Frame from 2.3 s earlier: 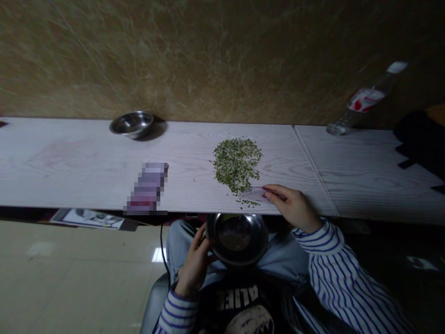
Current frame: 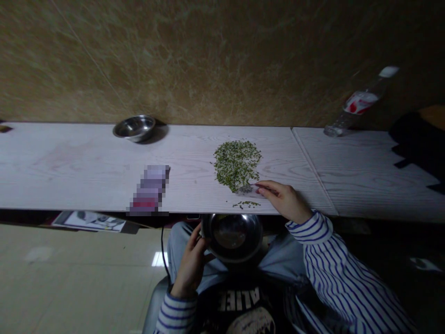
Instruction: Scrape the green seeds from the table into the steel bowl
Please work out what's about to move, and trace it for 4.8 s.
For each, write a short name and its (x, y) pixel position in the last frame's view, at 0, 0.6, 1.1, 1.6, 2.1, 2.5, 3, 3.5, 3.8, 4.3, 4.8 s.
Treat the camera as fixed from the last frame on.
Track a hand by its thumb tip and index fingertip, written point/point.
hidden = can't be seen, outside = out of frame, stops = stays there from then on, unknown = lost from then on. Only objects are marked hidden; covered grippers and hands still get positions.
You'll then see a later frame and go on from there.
large steel bowl: (232, 238) (236, 238) (242, 237) (232, 237) (235, 239) (239, 248) (242, 244) (241, 243) (242, 242) (239, 241) (228, 237)
clear semicircular plastic scraper: (249, 188) (261, 192) (246, 203) (240, 197) (241, 208) (263, 199) (273, 197) (277, 195) (273, 192) (254, 169) (240, 166)
left hand: (209, 236)/(204, 222) (212, 235)/(208, 221) (220, 235)/(215, 220) (209, 237)/(205, 222) (211, 239)/(207, 223) (210, 247)/(207, 230) (217, 244)/(213, 229) (216, 239)/(211, 228) (217, 237)/(213, 226) (213, 234)/(211, 224) (205, 233)/(201, 222)
right hand: (260, 190)/(253, 185) (271, 193)/(265, 187) (258, 206)/(253, 199) (250, 197)/(244, 190) (252, 207)/(245, 201) (272, 200)/(269, 193) (283, 199)/(280, 193) (284, 197)/(283, 191) (281, 193)/(280, 189) (258, 169)/(256, 165) (243, 167)/(241, 163)

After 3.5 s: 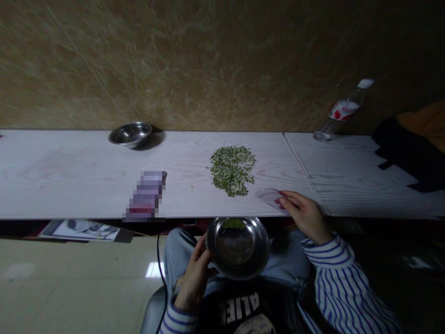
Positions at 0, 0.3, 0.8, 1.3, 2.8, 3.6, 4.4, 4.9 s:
large steel bowl: (238, 247) (239, 246) (236, 245) (225, 241) (227, 240) (229, 240) (231, 240) (233, 240)
clear semicircular plastic scraper: (271, 198) (268, 194) (249, 173) (235, 170) (230, 187) (235, 190) (249, 193) (256, 196)
left hand: (213, 244)/(208, 232) (214, 242)/(210, 230) (211, 238)/(208, 229) (202, 238)/(197, 227) (204, 240)/(200, 226) (206, 241)/(201, 226) stops
right hand: (278, 199)/(277, 193) (275, 196)/(274, 191) (252, 172)/(251, 169) (239, 171)/(236, 167) (238, 185)/(232, 182) (243, 189)/(238, 185) (254, 192)/(251, 188) (263, 196)/(260, 191)

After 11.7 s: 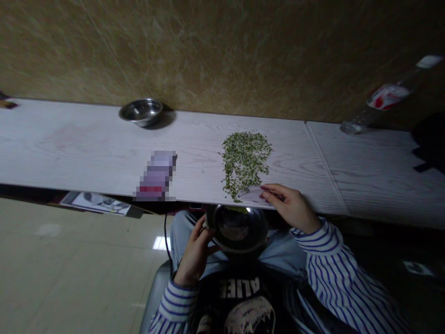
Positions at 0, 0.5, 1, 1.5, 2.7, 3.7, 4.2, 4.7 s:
clear semicircular plastic scraper: (254, 194) (250, 195) (246, 199) (245, 189) (251, 179) (244, 186) (248, 189) (249, 188)
right hand: (263, 195)/(258, 189) (261, 195)/(255, 189) (259, 197)/(252, 191) (255, 190)/(249, 184) (260, 180)/(256, 174) (256, 189)/(251, 182) (258, 191)/(254, 185) (258, 191)/(254, 184)

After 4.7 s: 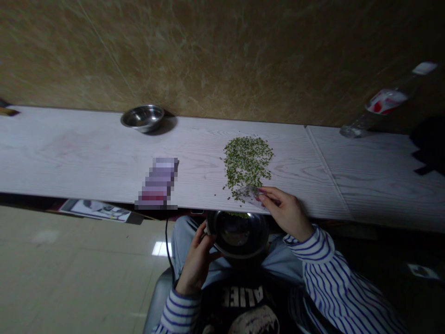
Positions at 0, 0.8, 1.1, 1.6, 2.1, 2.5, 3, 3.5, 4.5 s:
large steel bowl: (238, 235) (227, 232) (223, 231) (223, 230) (225, 231) stops
clear semicircular plastic scraper: (252, 194) (219, 146) (217, 132) (212, 147) (209, 172) (215, 184) (218, 181) (234, 171) (220, 198)
left hand: (215, 234)/(209, 220) (202, 234)/(199, 221) (198, 232)/(195, 221) (199, 231)/(196, 220) (202, 233)/(198, 220) (202, 233)/(198, 220) (204, 233)/(200, 218) stops
right hand: (261, 197)/(256, 190) (227, 144)/(223, 141) (222, 131)/(219, 128) (215, 145)/(212, 143) (214, 166)/(208, 166) (218, 176)/(212, 177) (226, 173)/(218, 172) (242, 171)/(236, 166) (228, 188)/(223, 191)

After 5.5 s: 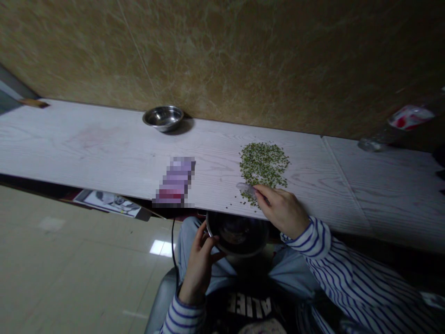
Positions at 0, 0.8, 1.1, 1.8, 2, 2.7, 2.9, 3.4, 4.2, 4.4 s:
clear semicircular plastic scraper: (247, 189) (245, 192) (244, 194) (246, 195) (244, 198) (234, 194) (233, 199) (233, 207) (243, 203) (248, 202)
right hand: (258, 194)/(251, 189) (257, 195)/(251, 191) (256, 198)/(249, 193) (258, 200)/(251, 194) (257, 201)/(249, 196) (246, 197)/(240, 195) (246, 200)/(240, 200) (248, 206)/(239, 206) (256, 205)/(248, 203) (262, 207)/(254, 203)

